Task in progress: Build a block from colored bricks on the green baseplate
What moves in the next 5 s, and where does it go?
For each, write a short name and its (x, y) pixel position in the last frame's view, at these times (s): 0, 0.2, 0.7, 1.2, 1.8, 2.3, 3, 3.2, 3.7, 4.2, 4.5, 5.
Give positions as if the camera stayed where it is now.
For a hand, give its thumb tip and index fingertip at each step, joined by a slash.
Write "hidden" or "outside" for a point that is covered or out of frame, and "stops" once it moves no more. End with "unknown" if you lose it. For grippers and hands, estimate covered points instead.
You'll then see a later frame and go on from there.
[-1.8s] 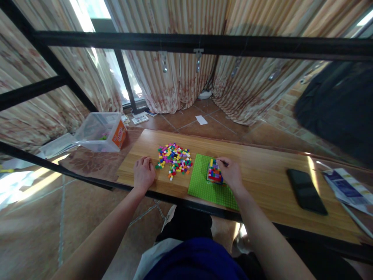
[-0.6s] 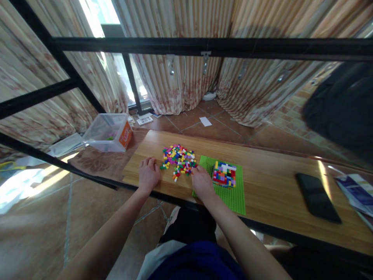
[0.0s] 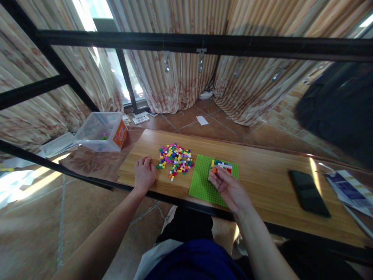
small pale yellow brick: (172, 178) (172, 178) (172, 178) (172, 178) (172, 178) (172, 178) (172, 178) (172, 178) (172, 179) (180, 179) (182, 179) (189, 169)
right hand: (217, 171)/(215, 168) (218, 170)/(218, 167) (222, 162)/(219, 164) (217, 163)/(212, 164) (218, 163)/(216, 160) (216, 160)/(213, 163) (222, 158)/(217, 159) (206, 166)/(202, 165) (169, 182)/(171, 177) (182, 179)/(177, 178) (182, 178)/(177, 178) (190, 171)/(186, 171)

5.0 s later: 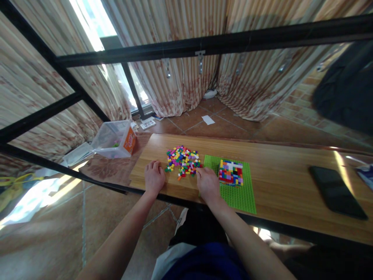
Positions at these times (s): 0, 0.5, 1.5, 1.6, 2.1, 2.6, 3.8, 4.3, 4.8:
small white brick: hidden hidden hidden hidden hidden hidden (198, 169) (207, 173) (216, 168)
right hand: (199, 172)/(194, 173) (203, 174)/(199, 176) (226, 164)/(221, 164) (227, 165)/(222, 164) (227, 159)/(229, 155) (223, 161)/(223, 159) (199, 169)/(199, 172) (208, 173)/(205, 172) (232, 167)/(227, 166)

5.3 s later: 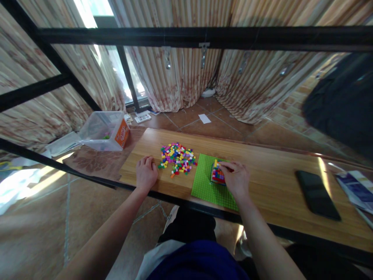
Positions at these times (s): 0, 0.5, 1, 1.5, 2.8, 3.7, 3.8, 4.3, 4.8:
small dark green brick: hidden hidden hidden hidden hidden hidden hidden (199, 169) (228, 176)
right hand: (222, 164)/(219, 165) (223, 165)/(220, 165) (223, 165)/(220, 166) (225, 165)/(222, 165) (223, 161)/(222, 159) (171, 159)/(170, 160) (172, 160)/(170, 161) (200, 168)/(197, 169) (229, 180)/(227, 176)

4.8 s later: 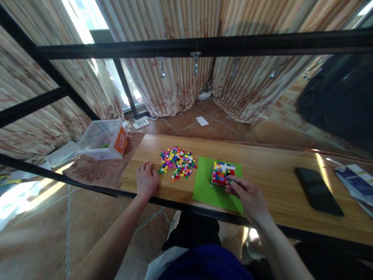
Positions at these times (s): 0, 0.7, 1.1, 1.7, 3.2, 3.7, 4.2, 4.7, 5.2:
green baseplate with multicolored brick block: (219, 183) (219, 183) (219, 183) (219, 183) (219, 183) (219, 183) (219, 183) (225, 182) (231, 184)
pile of loose colored bricks: (177, 163) (177, 163) (177, 163) (177, 163) (177, 163) (177, 169) (180, 173) stops
small dark green brick: (228, 177) (223, 167) (220, 166) hidden hidden hidden hidden hidden hidden
left hand: (153, 169)/(154, 165) (154, 169)/(155, 165) (154, 169)/(154, 165) (154, 169)/(155, 165) (162, 153)/(161, 148) (176, 154)/(179, 150) (180, 158)/(184, 157) (172, 156)/(176, 154) (172, 165)/(173, 160)
right hand: (229, 182)/(227, 178) (225, 168)/(222, 166) (222, 168)/(222, 166) (220, 167)/(225, 159) (183, 159)/(189, 149) (176, 159)/(178, 151) (180, 164)/(180, 155) (199, 169)/(196, 163) (191, 176)/(186, 174)

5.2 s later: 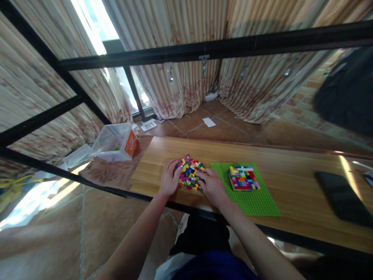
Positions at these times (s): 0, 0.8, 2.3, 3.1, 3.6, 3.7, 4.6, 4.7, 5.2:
small dark brick: hidden (244, 189) (258, 188) (252, 179) (238, 169) (239, 170) hidden hidden hidden
right hand: (199, 178)/(194, 176) (245, 192)/(239, 188) (261, 192)/(254, 189) (256, 180)/(251, 180) (241, 171)/(238, 173) (242, 171)/(239, 172) (242, 170)/(243, 171) (241, 170)/(240, 172) (203, 190)/(200, 189)

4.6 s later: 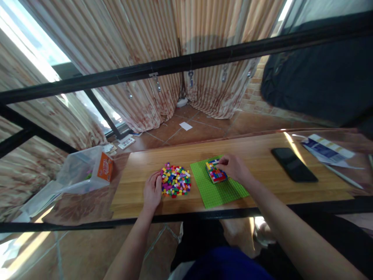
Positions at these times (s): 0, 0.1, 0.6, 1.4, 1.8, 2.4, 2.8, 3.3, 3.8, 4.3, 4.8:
small yellow brick: hidden hidden hidden (198, 182) (217, 167) (212, 167) hidden hidden hidden hidden hidden
right hand: (217, 165)/(219, 166) (217, 166)/(217, 168) (189, 195)/(185, 194) (199, 183)/(197, 184) (219, 170)/(215, 169) (214, 168)/(210, 168) (216, 168)/(213, 165) (217, 167)/(216, 167) (215, 165)/(216, 166) stops

